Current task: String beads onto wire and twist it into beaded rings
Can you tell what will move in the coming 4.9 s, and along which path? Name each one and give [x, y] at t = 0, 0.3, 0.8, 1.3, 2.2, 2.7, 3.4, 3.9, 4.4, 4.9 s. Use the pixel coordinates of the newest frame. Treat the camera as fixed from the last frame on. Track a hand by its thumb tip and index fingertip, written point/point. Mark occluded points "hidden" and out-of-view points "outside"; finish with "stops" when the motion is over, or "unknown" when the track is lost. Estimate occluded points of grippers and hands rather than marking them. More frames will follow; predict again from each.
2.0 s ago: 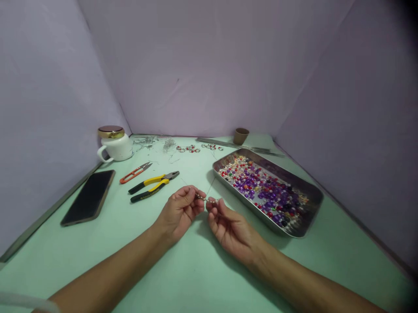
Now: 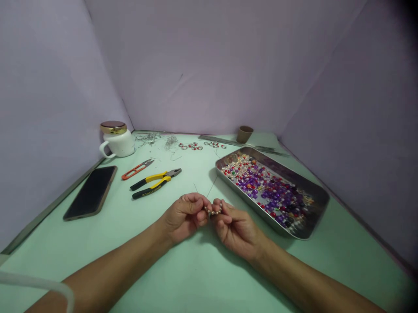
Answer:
beaded wire ring: [213, 210] [212, 211] [201, 206] [212, 202] [212, 196] [210, 201] [209, 203] [214, 197] [213, 200] [212, 202]
left hand: [206, 203]/[208, 206] [206, 204]/[207, 208] [199, 194]/[201, 192] [213, 209]/[214, 202] [204, 194]/[205, 193] [203, 192]/[207, 187] [209, 195]/[212, 199] [213, 197]/[213, 195] [215, 206]/[214, 202] [212, 211]/[218, 209]
right hand: [220, 204]/[219, 203] [221, 206]/[217, 205] [215, 207]/[208, 198] [211, 208]/[211, 205] [219, 198]/[216, 195] [213, 206]/[210, 205] [215, 209]/[212, 206] [217, 203]/[215, 200] [215, 205]/[214, 206] [215, 202]/[214, 205]

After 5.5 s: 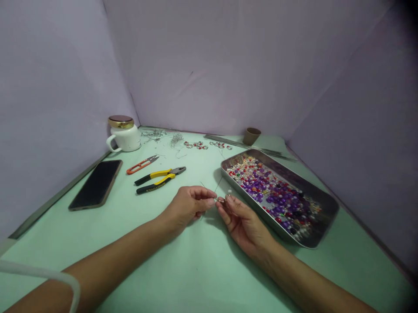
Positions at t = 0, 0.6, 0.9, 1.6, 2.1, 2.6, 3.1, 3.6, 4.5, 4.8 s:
beaded wire ring: [220, 200] [223, 200] [216, 198] [212, 180] [211, 183] [219, 170] [213, 185] [214, 189] stops
yellow and black pliers: [163, 177] [163, 177] [166, 179] [174, 183] [180, 191] [179, 189] [186, 193] [190, 197] stops
left hand: [217, 200]/[216, 198] [193, 192]/[192, 189] unknown
right hand: [226, 198]/[228, 198] [223, 203]/[222, 207] [219, 198]/[217, 200] [212, 173]/[212, 176] [210, 177]/[210, 181] [217, 168]/[215, 169] [214, 179]/[215, 184] [214, 185]/[215, 189] [218, 181]/[215, 186] [219, 179]/[215, 182]

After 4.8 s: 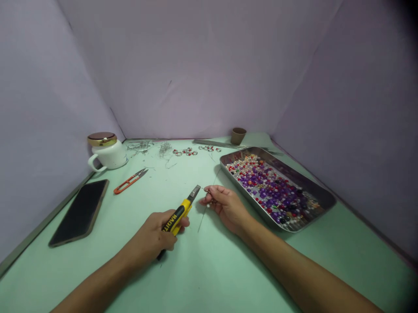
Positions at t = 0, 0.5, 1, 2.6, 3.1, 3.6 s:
yellow and black pliers: [179, 215] [179, 214] [178, 213] [166, 204] stops
gold-rimmed mug lid: [103, 138] [103, 138] [103, 138] hidden [143, 168] [140, 171]

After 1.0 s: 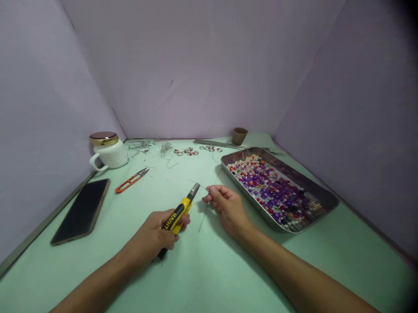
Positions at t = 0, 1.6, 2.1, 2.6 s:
yellow and black pliers: [180, 213] [167, 203] stops
gold-rimmed mug lid: [104, 138] hidden [144, 168] [141, 170]

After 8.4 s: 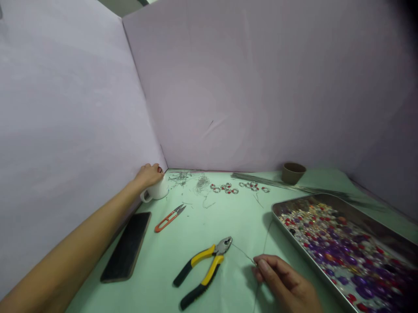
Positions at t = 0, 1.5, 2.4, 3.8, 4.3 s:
beaded wire ring: [255, 263] [262, 263] [254, 269] [253, 288] [257, 292]
yellow and black pliers: [207, 264] [207, 290] [215, 293] [223, 311] outside
left hand: [163, 173]/[159, 172] outside/[206, 309] outside outside outside
right hand: [259, 260]/[256, 268] [265, 263]/[262, 258] [257, 270]/[254, 264] [256, 286]/[251, 295] [258, 288]/[255, 297]

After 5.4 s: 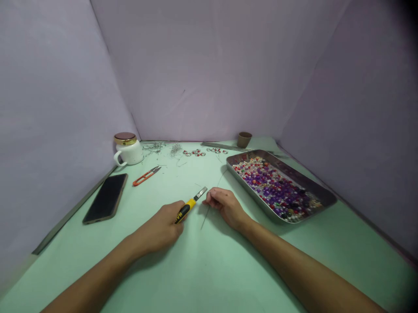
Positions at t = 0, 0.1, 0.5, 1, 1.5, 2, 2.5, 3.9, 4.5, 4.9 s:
yellow and black pliers: [188, 207] [188, 207] [189, 208] [190, 208] [191, 208] [183, 219] [189, 207] [189, 209] [185, 216] [190, 207]
left hand: [179, 226]/[181, 223] [179, 226]/[181, 223] [179, 228]/[183, 223] [185, 224]/[186, 222] [183, 226]/[190, 211] [190, 230]/[195, 221] [180, 226]/[187, 213] [185, 226]/[189, 217] [186, 234]/[193, 222] [177, 228]/[188, 205]

